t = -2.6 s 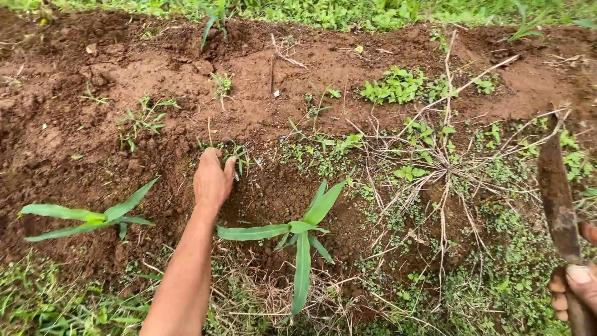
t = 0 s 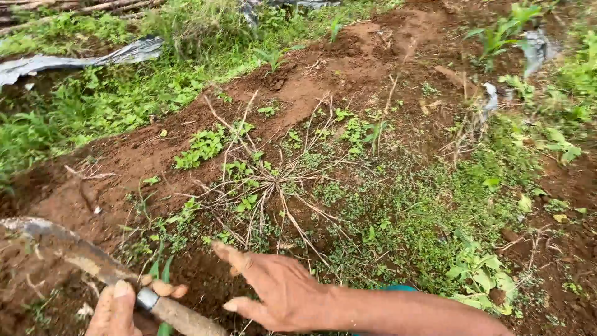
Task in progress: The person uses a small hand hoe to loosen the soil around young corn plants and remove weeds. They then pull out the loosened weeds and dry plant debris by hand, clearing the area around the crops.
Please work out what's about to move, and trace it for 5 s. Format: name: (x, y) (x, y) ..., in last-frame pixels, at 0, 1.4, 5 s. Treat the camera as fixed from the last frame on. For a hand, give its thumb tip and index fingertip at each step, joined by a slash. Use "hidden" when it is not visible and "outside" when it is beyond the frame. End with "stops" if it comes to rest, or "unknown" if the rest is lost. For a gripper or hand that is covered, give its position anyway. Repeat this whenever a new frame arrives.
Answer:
dry branching plant stalk: (275, 182) (275, 182) (275, 200)
right hand: (229, 306)/(216, 245) (247, 267)/(246, 213) (258, 198)/(265, 194)

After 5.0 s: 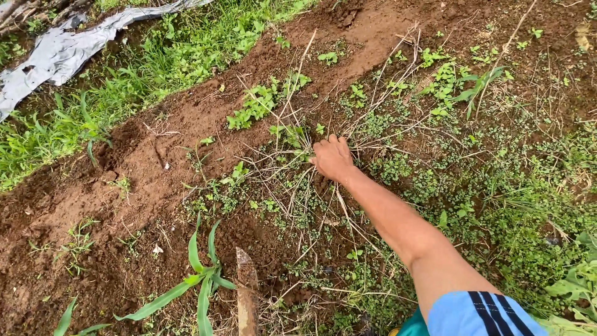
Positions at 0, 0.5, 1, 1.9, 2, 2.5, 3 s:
rusty weeding knife with wooden handle: hidden hidden (102, 294) (99, 297) (89, 302) (99, 285) (85, 299)
dry branching plant stalk: (325, 168) (318, 156) (295, 169) (298, 215) stops
right hand: (311, 160)/(320, 156) (321, 141)/(322, 147) (312, 161)/(325, 164) (344, 187)/(333, 188) (351, 186)/(324, 187) (320, 153)/(309, 158) (302, 129)/(307, 115)

